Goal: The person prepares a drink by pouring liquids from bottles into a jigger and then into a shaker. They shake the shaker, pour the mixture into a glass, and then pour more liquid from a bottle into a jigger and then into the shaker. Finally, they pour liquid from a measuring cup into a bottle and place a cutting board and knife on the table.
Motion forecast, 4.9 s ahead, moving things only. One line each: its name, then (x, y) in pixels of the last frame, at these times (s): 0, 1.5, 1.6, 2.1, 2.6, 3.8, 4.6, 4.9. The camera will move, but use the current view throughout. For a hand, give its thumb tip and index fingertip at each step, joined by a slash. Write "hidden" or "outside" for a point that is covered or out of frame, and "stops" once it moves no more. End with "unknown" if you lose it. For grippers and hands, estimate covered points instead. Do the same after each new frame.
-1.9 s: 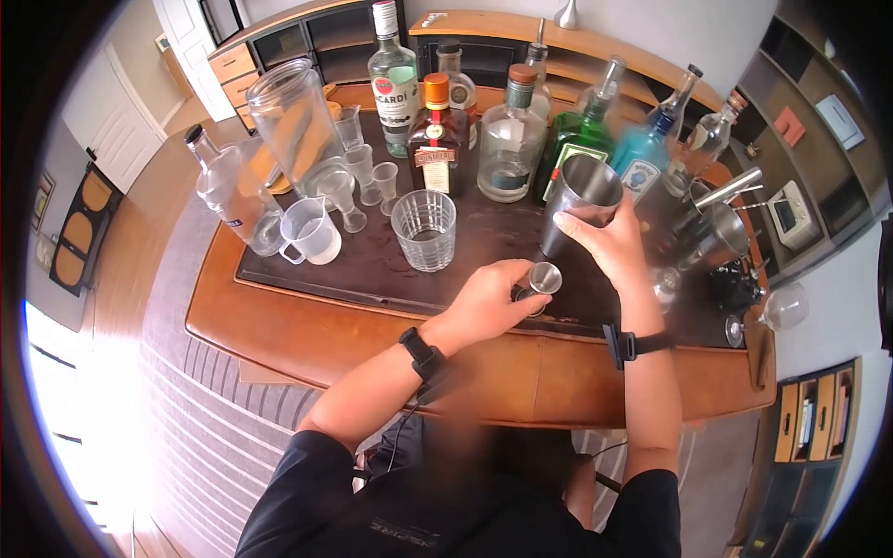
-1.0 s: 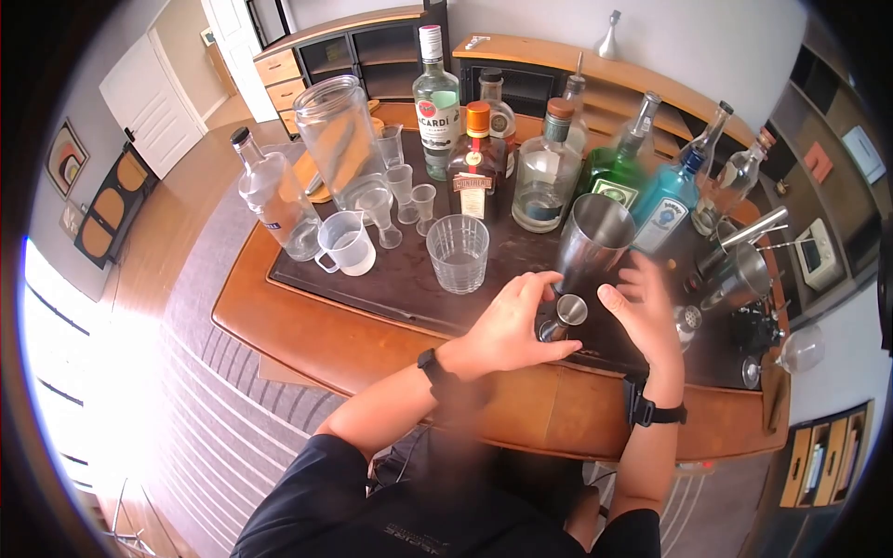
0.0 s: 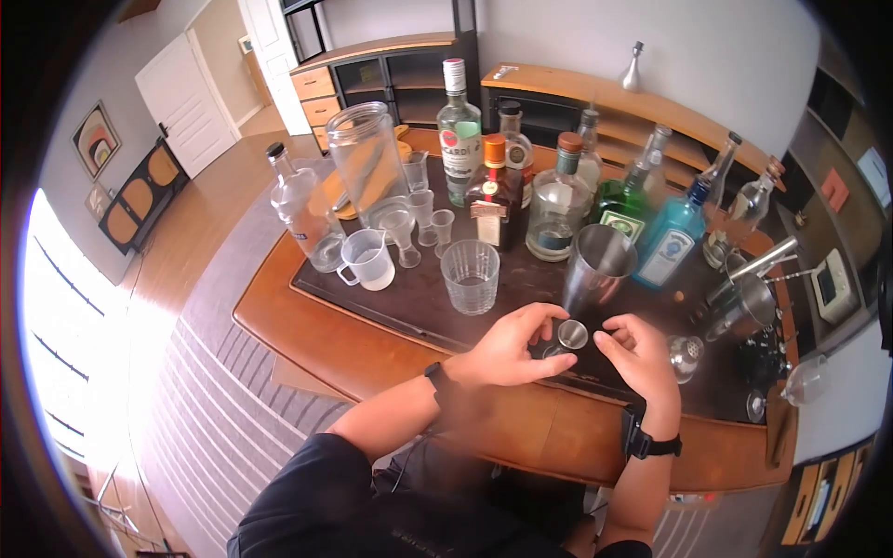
Kilchoman bottle with orange-red label: (516, 153) (516, 153) (516, 153) (516, 153) (516, 153) (512, 152) (525, 118) (524, 81)
black-topped cork stopper: (511, 106) (511, 106) (511, 106) (511, 106) (511, 106) hidden (519, 54) (511, 9)
left hand: (569, 362)/(563, 314) (471, 125)/(447, 115) (467, 122)/(445, 117) (473, 126)/(442, 112) (468, 134)/(443, 118) (515, 127)/(503, 122) (533, 72)/(516, 75) (531, 26)/(509, 30)

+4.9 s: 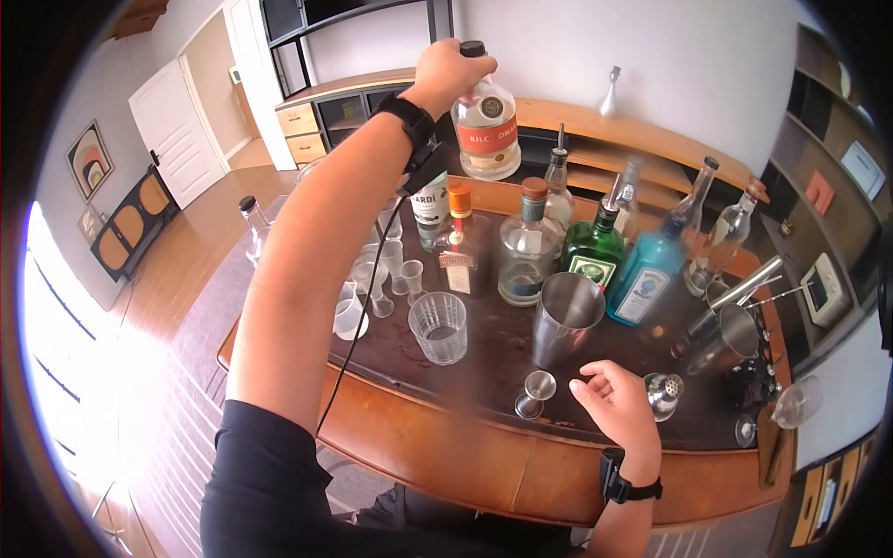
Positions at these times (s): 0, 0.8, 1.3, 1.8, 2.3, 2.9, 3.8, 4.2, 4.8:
Kilchoman bottle with orange-red label: (486, 126) (404, 330) (442, 421) (449, 415) (453, 423) (455, 414) (453, 396) (448, 390) (437, 381)
black-topped cork stopper: (472, 49) (385, 189) (439, 360) (452, 354) (442, 365) (519, 361) (607, 370) stops
left hand: (492, 66)/(471, 72) (415, 228)/(399, 208) (457, 394)/(441, 354) (470, 381)/(450, 347) (478, 392)/(474, 366) (481, 408)/(461, 356) (467, 432)/(448, 353) (448, 424)/(457, 350) (444, 416)/(468, 349)
right hand: (574, 385)/(585, 375) (587, 370)/(590, 366) (593, 366)/(596, 362) (572, 377)/(574, 365) (429, 384)/(464, 356) (520, 349)/(522, 343) (616, 352)/(607, 363) stops

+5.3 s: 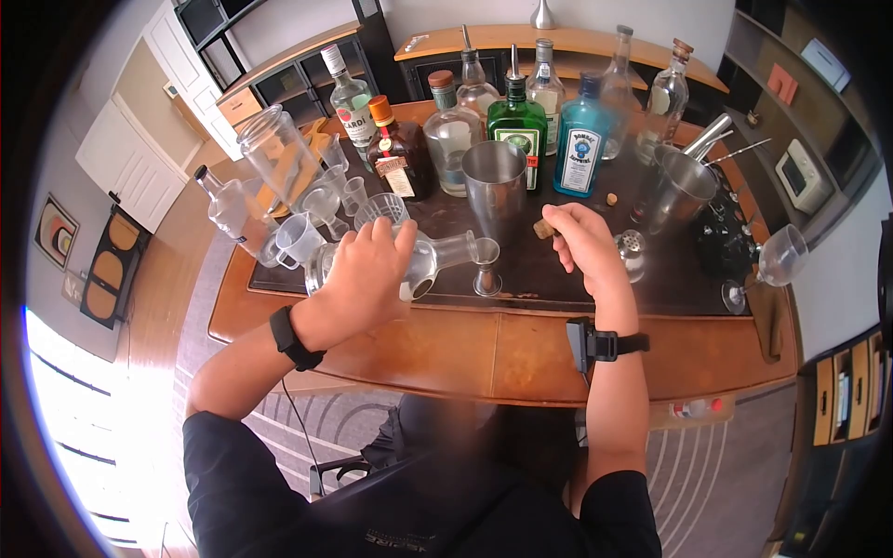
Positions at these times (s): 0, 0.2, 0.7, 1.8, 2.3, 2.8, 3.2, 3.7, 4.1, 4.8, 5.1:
Kilchoman bottle with orange-red label: (385, 265) (383, 263) (379, 257) (376, 248) (376, 246) (376, 245) (378, 246) (395, 252) (419, 273) (415, 283) (396, 286)
black-topped cork stopper: (546, 229) (545, 229) (546, 229) (547, 228) (546, 228) (547, 228) (547, 228) (550, 224) (462, 191) (383, 225) (362, 231)
left hand: (394, 300)/(405, 227) (391, 296)/(405, 227) (384, 291)/(403, 224) (380, 280)/(407, 209) (381, 280)/(408, 207) (380, 279)/(407, 205) (382, 280)/(408, 207) (416, 285)/(383, 205) (446, 302)/(398, 229) (441, 317)/(391, 240) (424, 317)/(374, 241)
right hand: (546, 205)/(547, 224) (545, 206)/(546, 225) (547, 205)/(548, 225) (548, 205)/(549, 225) (547, 207)/(547, 224) (549, 204)/(550, 224) (549, 204)/(550, 224) (553, 202)/(552, 219) (461, 182)/(465, 173) (374, 271)/(378, 199) (383, 275)/(383, 189)

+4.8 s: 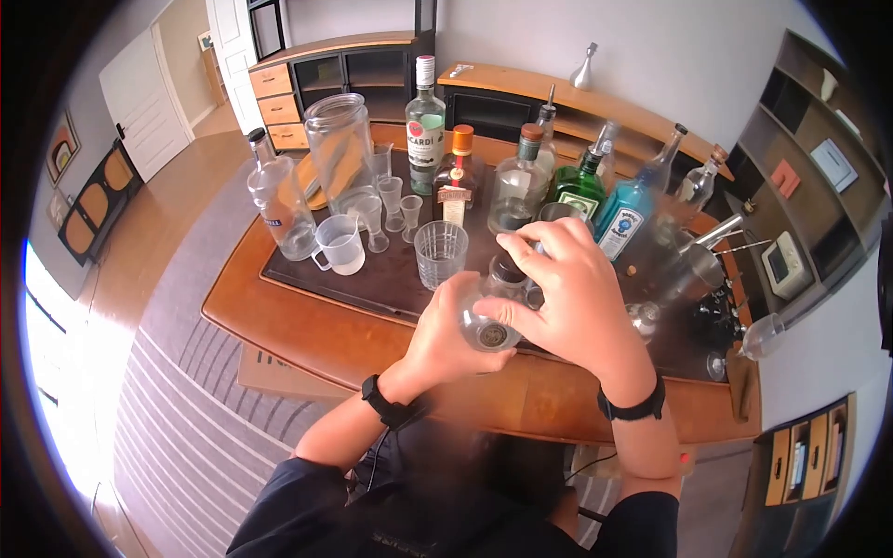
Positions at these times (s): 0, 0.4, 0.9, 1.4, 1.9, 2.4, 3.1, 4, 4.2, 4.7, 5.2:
steel jigger: (536, 299) (536, 299) (536, 299) (536, 299) (536, 299) (536, 299) (536, 299) (531, 306) (539, 304) (605, 238) (588, 215)
Kilchoman bottle with orange-red label: (490, 318) (480, 318) (481, 326) (506, 52) (497, 113) (488, 144) stops
black-topped cork stopper: (509, 265) (494, 266) (485, 258) (497, 116) (500, 56) (492, 102) hidden (488, 103) stops
left hand: (505, 353)/(469, 273) (496, 351)/(461, 271) (512, 279)/(485, 271) outside (512, 74)/(492, 76) (504, 122)/(477, 127) (523, 113)/(500, 84) (494, 265)/(495, 255) (493, 268)/(495, 260) (500, 279)/(502, 274) (500, 283)/(500, 277)
right hand: (490, 305)/(508, 240) (506, 311)/(527, 235) (612, 274)/(606, 272) (618, 278)/(607, 280) (602, 290)/(596, 293) (582, 302)/(580, 305) (584, 301)/(582, 302) (521, 313)/(525, 307) (530, 309)/(532, 304) (598, 242)/(605, 245) (598, 223)/(604, 221)

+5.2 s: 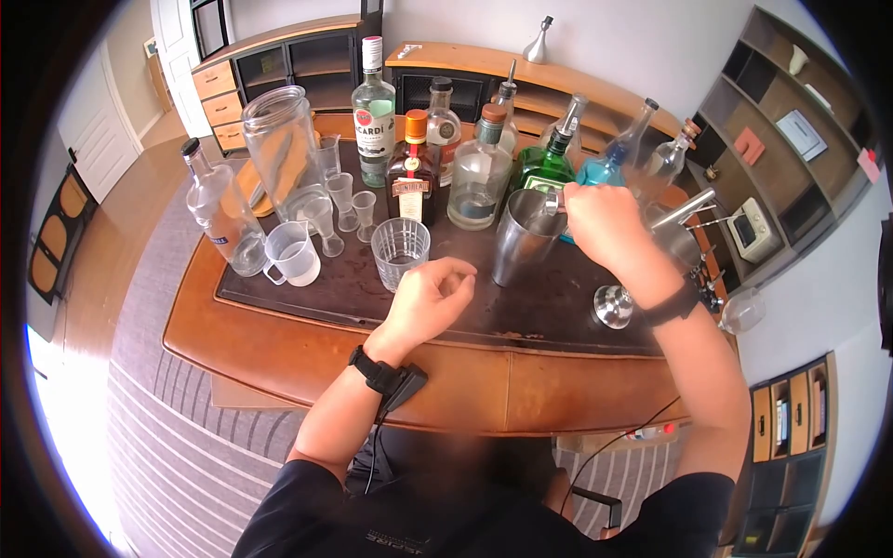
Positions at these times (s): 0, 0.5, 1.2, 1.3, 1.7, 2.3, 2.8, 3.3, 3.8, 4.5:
steel jigger: (561, 202) (563, 184) (527, 305) stops
clear round bottle with grey neck: (480, 179) (480, 179) (480, 179) (480, 179) (484, 186) (482, 144) (429, 176) (447, 327) (460, 338) (471, 343)
brown wood-topped cork stopper: (493, 113) (493, 113) (493, 113) (493, 113) (490, 113) (480, 60) (364, 7) (453, 254) (476, 259) (490, 260)
left hand: (470, 283)/(468, 275) (473, 292)/(470, 273) (481, 253)/(476, 229) (490, 217)/(476, 190) (509, 141)/(479, 133) (510, 87)/(486, 81) (445, 72)/(434, 71) (479, 280)/(464, 268) (494, 290)/(493, 266) (507, 292)/(500, 268)
right hand: (572, 209)/(578, 207) (578, 188)/(586, 178) (517, 312)/(527, 313) (517, 315)/(526, 312) (517, 325)/(529, 302) (521, 334)/(532, 300) (534, 337)/(549, 280) (548, 295)/(552, 274) (443, 267)/(488, 247) (462, 274)/(504, 249)

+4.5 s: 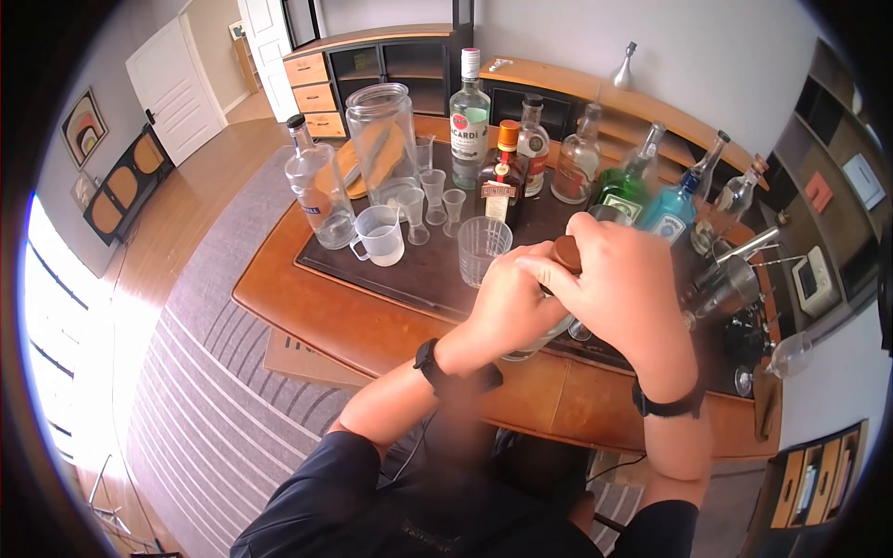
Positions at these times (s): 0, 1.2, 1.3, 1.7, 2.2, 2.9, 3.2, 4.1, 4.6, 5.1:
clear round bottle with grey neck: (537, 335) (530, 315) (528, 313) (530, 300) (531, 298) (517, 300) (516, 300) (512, 289) (515, 282) (517, 280)
brown wood-topped cork stopper: (568, 251) (695, 175) (691, 195) (673, 244) (659, 278) (651, 288) stops
left hand: (577, 290)/(574, 267) (564, 286)/(558, 265) (561, 287)/(552, 257) (547, 349)/(511, 248) (539, 333)/(521, 256) (517, 332)/(530, 264) (517, 334)/(532, 265) (508, 319)/(537, 258) (507, 311)/(543, 253) (507, 309)/(548, 252)
right hand: (542, 263)/(580, 246) (693, 191)/(693, 156) (693, 200)/(690, 171) (679, 252)/(671, 245) (667, 267)/(652, 265) (657, 273)/(643, 277) stops

